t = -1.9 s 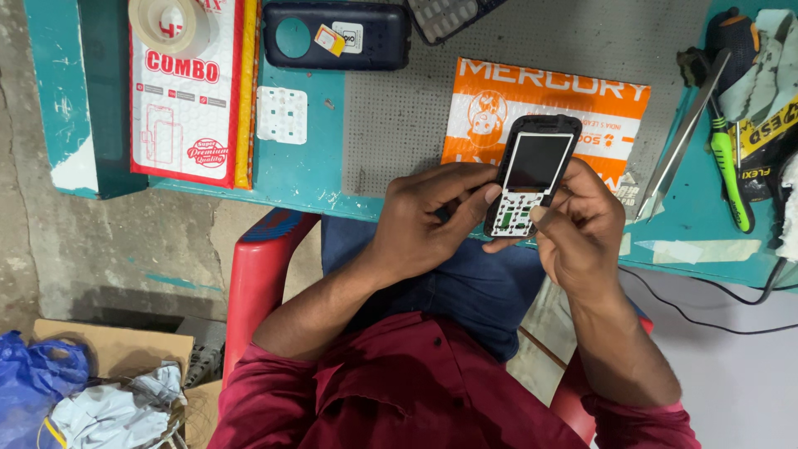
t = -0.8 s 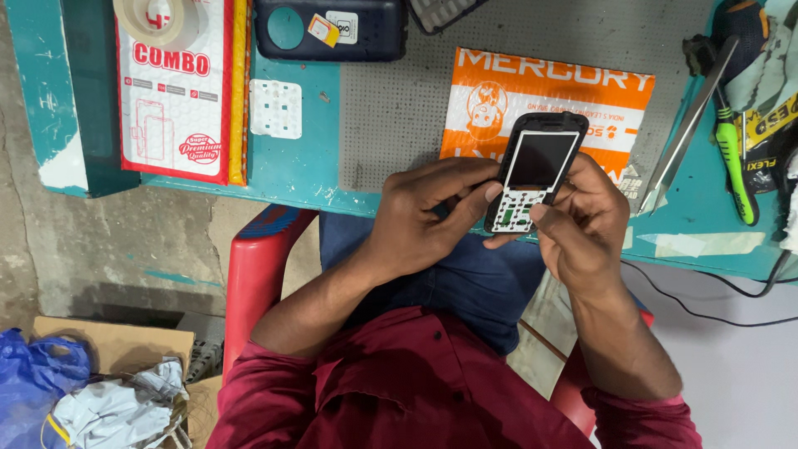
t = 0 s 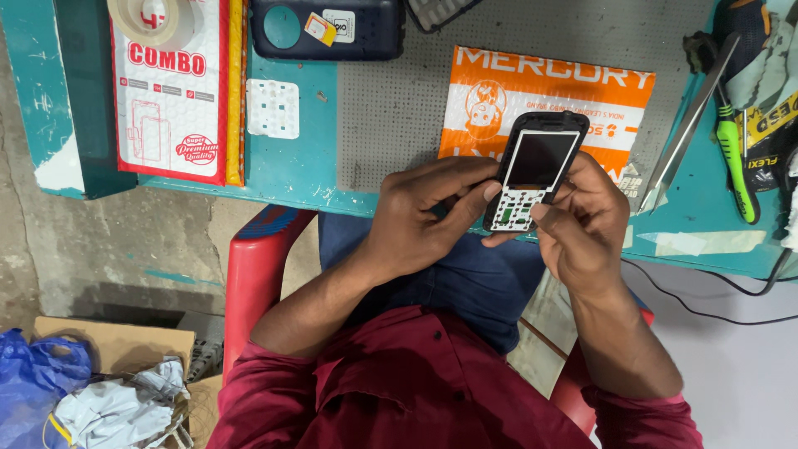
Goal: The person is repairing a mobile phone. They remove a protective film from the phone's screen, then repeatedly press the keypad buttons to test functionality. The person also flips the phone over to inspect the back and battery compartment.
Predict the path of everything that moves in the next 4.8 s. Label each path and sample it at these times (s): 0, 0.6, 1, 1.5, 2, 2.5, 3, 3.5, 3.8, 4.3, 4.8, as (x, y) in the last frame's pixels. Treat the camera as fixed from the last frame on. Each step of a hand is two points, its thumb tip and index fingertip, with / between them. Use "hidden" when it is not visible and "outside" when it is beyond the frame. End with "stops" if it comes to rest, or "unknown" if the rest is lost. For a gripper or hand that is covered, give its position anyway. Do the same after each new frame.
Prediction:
black keypad phone body with exposed screen and circuit board: (536, 171) (536, 171) (534, 171) (535, 171) (543, 166) (543, 157) (557, 117) (523, 138) (519, 136) (520, 139) (526, 136)
left hand: (495, 191)/(499, 167) (494, 191)/(499, 166) (494, 191)/(499, 166) (483, 186)/(494, 160) (487, 194)/(499, 156) (491, 194)/(500, 144) (490, 199)/(493, 117) (499, 210)/(490, 118) stops
right hand: (539, 207)/(533, 158) (537, 202)/(533, 156) (535, 203)/(530, 159) (538, 209)/(531, 157) (547, 196)/(538, 151) (547, 185)/(537, 138) (561, 153)/(553, 103) (534, 172)/(523, 127) stops

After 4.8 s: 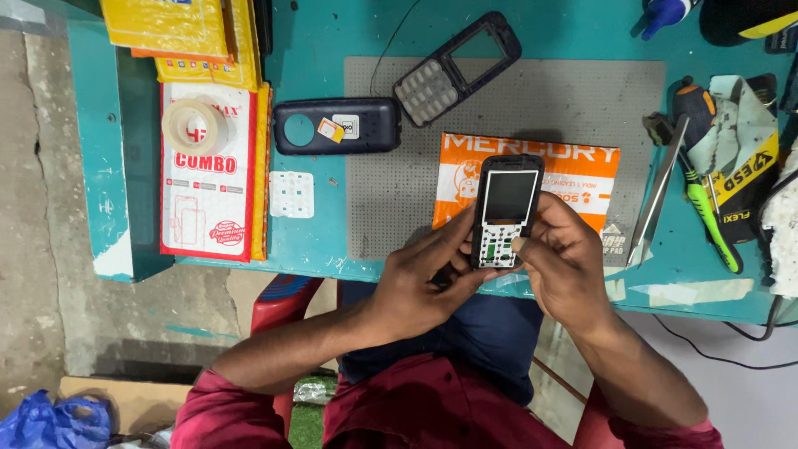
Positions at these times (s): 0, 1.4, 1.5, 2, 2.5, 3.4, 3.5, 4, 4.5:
left hand: (488, 279)/(471, 204) (485, 279)/(471, 203) (485, 279)/(471, 204) (487, 278)/(470, 202) (487, 278)/(470, 202) (474, 250)/(469, 203) stops

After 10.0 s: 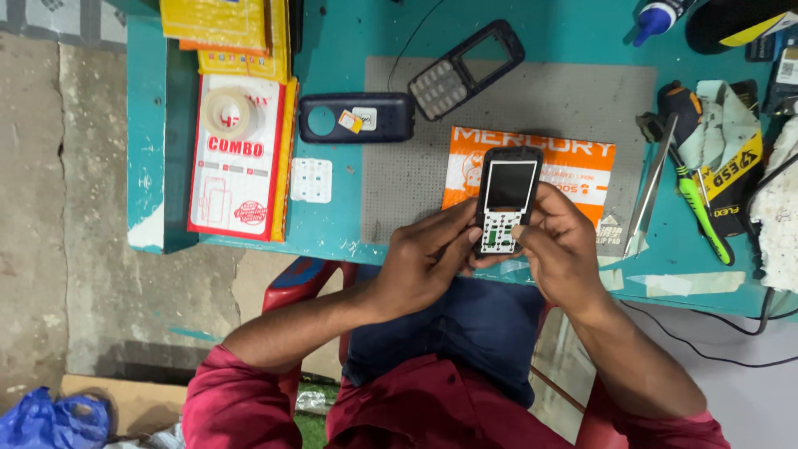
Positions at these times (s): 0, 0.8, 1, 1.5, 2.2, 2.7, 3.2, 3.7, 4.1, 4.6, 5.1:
left hand: (473, 238)/(479, 197) (475, 228)/(480, 183) (476, 224)/(471, 167) (480, 218)/(482, 163) (468, 231)/(488, 217) (468, 235)/(487, 229) (465, 231)/(484, 210) (469, 218)/(480, 181) (469, 220)/(469, 165) (469, 221)/(472, 177) (468, 222)/(471, 180)

